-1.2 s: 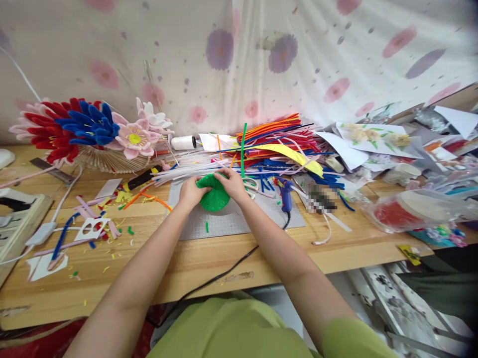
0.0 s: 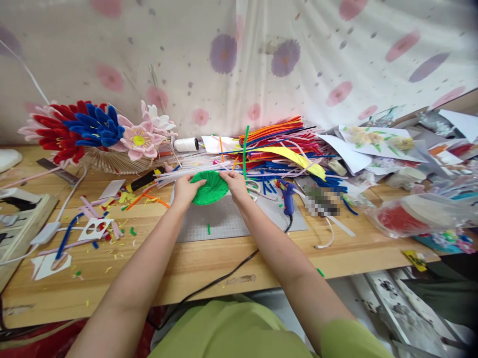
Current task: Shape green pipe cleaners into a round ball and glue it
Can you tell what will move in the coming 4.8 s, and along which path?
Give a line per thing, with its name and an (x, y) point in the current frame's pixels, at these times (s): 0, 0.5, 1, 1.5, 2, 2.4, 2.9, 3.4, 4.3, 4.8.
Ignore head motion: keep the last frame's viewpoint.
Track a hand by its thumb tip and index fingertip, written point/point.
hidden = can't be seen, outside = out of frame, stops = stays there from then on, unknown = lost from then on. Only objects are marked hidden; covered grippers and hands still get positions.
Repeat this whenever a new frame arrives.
round green pipe-cleaner disc: (209, 187) (205, 191) (200, 200) (200, 200) (201, 201) (201, 203) (203, 200) (202, 199) (211, 185) (209, 185)
left hand: (208, 181)/(202, 177) (201, 178)/(202, 179) (207, 180)/(204, 181) (204, 175)/(203, 181) (202, 180)/(202, 182) (202, 179)/(202, 181) (204, 178)/(203, 181) (200, 178)/(201, 179) (215, 190)/(210, 191) (208, 186)/(205, 189)
right hand: (219, 171)/(219, 175) (219, 171)/(214, 179) (211, 180)/(208, 186) (210, 179)/(207, 183) (206, 181)/(202, 180) (205, 181)/(201, 181) (210, 184)/(208, 180) (209, 180)/(213, 189) (221, 171)/(217, 174) (222, 173)/(219, 180)

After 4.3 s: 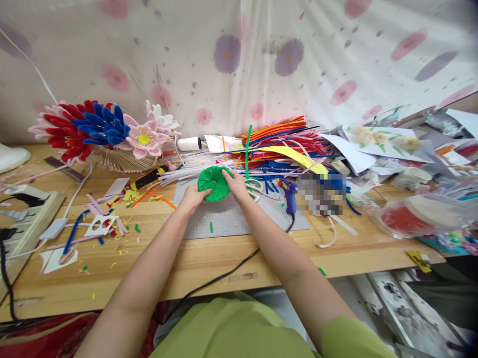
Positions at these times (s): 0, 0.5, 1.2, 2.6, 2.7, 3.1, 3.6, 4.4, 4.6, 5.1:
round green pipe-cleaner disc: (214, 183) (213, 183) (195, 192) (193, 200) stops
green pipe cleaner: (248, 149) (248, 149) (248, 149) (263, 102) (246, 104) (226, 169) (225, 168) (233, 160) (232, 174) (226, 187)
white-handled scissors: (252, 187) (252, 187) (241, 185) (246, 194) stops
left hand: (218, 188)/(212, 189) (211, 185)/(208, 188) (191, 189)/(187, 192) (215, 185)/(213, 192) (213, 178)/(211, 183) (209, 168)/(211, 168) (226, 177)/(226, 180) (218, 176)/(217, 186) (229, 186)/(228, 193) (229, 184)/(227, 188)
right hand: (223, 170)/(220, 173) (225, 172)/(222, 179) (241, 185)/(241, 189) (264, 138)/(260, 135) (257, 142)/(252, 140) (237, 173)/(234, 175) (228, 169)/(227, 171) (240, 170)/(238, 166) (230, 178)/(228, 163) (224, 180)/(224, 180)

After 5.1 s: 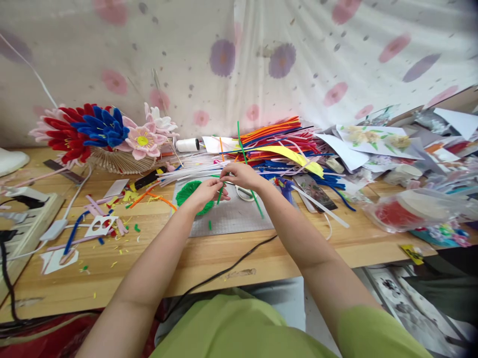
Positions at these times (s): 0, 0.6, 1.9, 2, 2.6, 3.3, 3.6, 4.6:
green pipe cleaner: (223, 186) (220, 181) (220, 178) (217, 182) (218, 176) (214, 179) (217, 181) (218, 181)
left hand: (227, 182)/(225, 187) (221, 181)/(219, 185) (221, 178)/(219, 182) (218, 178)/(216, 181) (221, 182)/(218, 184) (214, 181)/(212, 184) (219, 185)/(216, 187) (219, 185)/(216, 187)

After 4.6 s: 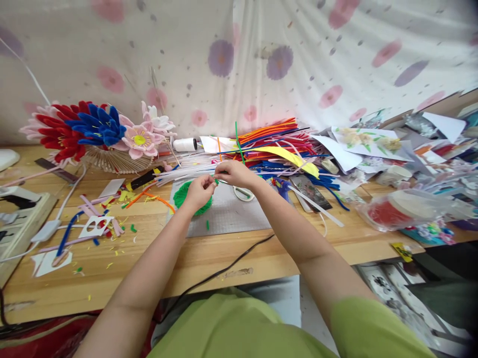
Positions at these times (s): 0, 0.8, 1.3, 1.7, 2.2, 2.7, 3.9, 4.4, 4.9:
green pipe cleaner: (216, 181) (214, 181) (219, 181) (216, 180) (213, 177) (211, 180) (218, 181) (202, 177) (207, 181)
left hand: (217, 185)/(214, 186) (215, 182)/(211, 185) (220, 184)/(216, 186) (219, 183)/(217, 184) (215, 178)/(212, 180) (209, 179)/(209, 180) (219, 185)/(217, 187) (206, 180)/(202, 181) (208, 182)/(204, 184)
right hand: (215, 177)/(216, 179) (219, 184)/(219, 189) (220, 180)/(220, 185) (219, 179)/(221, 183) (219, 181)/(219, 185) (216, 184)/(218, 190) (216, 176)/(216, 178) (206, 179)/(204, 182) (211, 185)/(212, 188)

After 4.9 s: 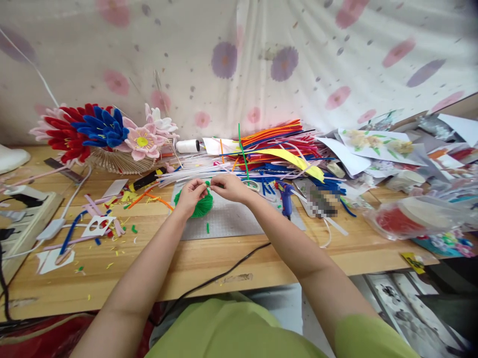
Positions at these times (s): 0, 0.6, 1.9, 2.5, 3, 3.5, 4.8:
green pipe cleaner: (208, 184) (217, 186) (216, 188) (224, 191) (221, 183) (220, 183) (218, 187)
left hand: (209, 185)/(205, 187) (218, 191)/(215, 193) (217, 189)/(215, 191) (225, 194)/(222, 196) (223, 185)/(221, 187) (222, 184)/(220, 186) (218, 193)/(217, 194)
right hand: (212, 187)/(213, 191) (216, 181)/(218, 183) (220, 189)/(220, 191) (225, 178)/(226, 183) (221, 186)/(224, 187) (221, 188)/(221, 183) (212, 183)/(217, 184)

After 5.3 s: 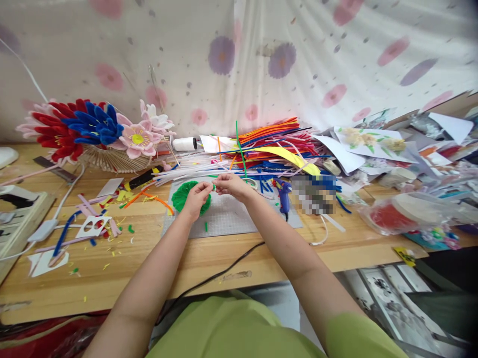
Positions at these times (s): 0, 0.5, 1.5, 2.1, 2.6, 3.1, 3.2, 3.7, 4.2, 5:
green pipe cleaner: (214, 187) (215, 183) (214, 184) (217, 185) (217, 183) (217, 183) (218, 184) (218, 195) (216, 195) (171, 189)
left hand: (215, 185)/(211, 191) (215, 180)/(210, 188) (213, 182)/(216, 185) (218, 182)/(217, 189) (216, 182)/(213, 187) (219, 181)/(218, 185) (220, 183)/(219, 186) (217, 183)/(216, 190) (215, 187)/(214, 194) (169, 182)/(171, 189)
right hand: (210, 183)/(217, 184) (217, 185)/(221, 187) (218, 187)/(219, 191) (218, 193)/(216, 189) (217, 185)/(216, 185) (218, 184)/(216, 184) (220, 185)/(216, 185) (224, 195)/(221, 190) unknown

